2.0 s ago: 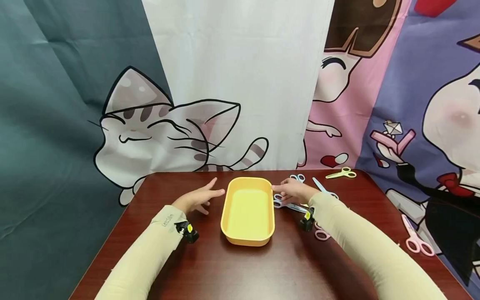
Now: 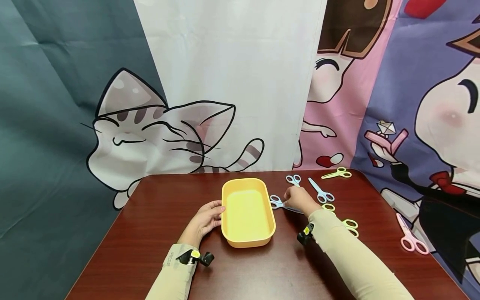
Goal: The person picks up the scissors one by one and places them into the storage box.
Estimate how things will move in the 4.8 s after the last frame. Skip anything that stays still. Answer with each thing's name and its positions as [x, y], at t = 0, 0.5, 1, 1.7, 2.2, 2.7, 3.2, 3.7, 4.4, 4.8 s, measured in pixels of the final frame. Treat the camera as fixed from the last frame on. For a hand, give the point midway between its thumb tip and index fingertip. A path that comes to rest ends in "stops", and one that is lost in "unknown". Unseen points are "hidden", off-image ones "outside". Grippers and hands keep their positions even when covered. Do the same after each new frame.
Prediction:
light blue scissors: [283, 205] [282, 204] [278, 183] [242, 189] [240, 195] [239, 198] [239, 201] stops
right hand: [285, 204] [286, 209] [282, 188] [248, 190] [245, 197] [247, 199] [246, 202] [245, 202] [249, 187] [280, 182]

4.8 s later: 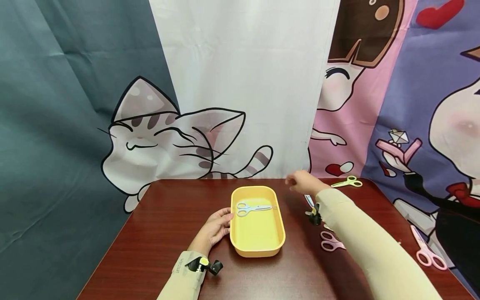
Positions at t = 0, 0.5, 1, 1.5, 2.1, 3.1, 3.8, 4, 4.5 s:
light green scissors: [331, 217] [331, 217] [329, 219] [318, 209] [281, 199] [258, 215] [257, 217] stops
right hand: [289, 188] [322, 214] [324, 219] [315, 209] [278, 200] [254, 216] [254, 217] stops

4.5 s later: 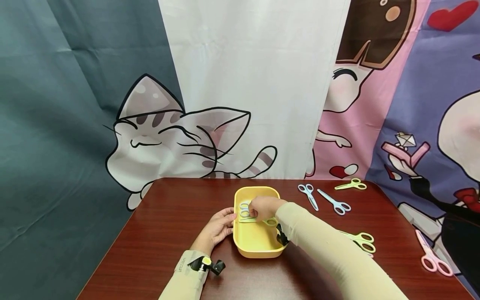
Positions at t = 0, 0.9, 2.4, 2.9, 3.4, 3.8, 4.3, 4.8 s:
light blue scissors: [309, 194] [309, 194] [309, 194] [309, 194] [309, 194] [308, 193] [304, 189] [276, 184]
right hand: [256, 220] [254, 219] [267, 192] [302, 187] [314, 198] [313, 200] [308, 196] [282, 192]

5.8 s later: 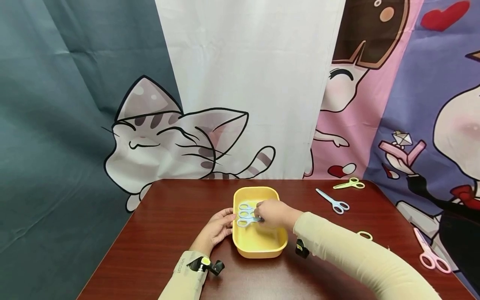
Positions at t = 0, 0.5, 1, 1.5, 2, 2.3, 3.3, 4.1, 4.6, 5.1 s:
light blue scissors: [252, 219] [254, 230] stops
right hand: [260, 224] [264, 232] [261, 234] [262, 233] [262, 231] [262, 230] [308, 204] [408, 229] unknown

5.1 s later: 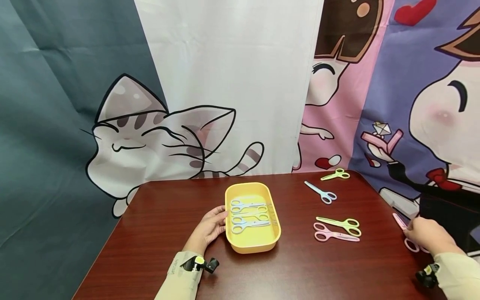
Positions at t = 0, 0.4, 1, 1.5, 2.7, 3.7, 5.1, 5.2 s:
pink scissors: [405, 234] [404, 235] [385, 220] [318, 198] [251, 233] [252, 236] [256, 234] [256, 234]

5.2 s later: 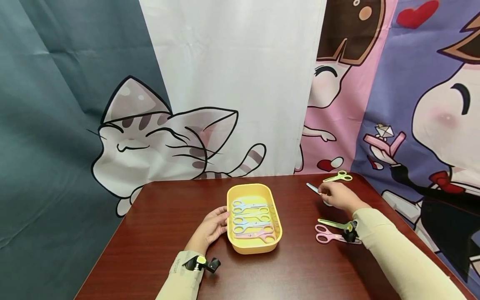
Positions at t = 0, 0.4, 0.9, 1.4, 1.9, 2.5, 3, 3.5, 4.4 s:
light blue scissors: [322, 193] [325, 196] [318, 197] [288, 207] [282, 212] [285, 213] [285, 215] [286, 191] [245, 204]
right hand: [321, 196] [330, 198] [323, 201] [292, 214] [286, 216] [280, 213] [282, 213] [284, 193] [250, 209]

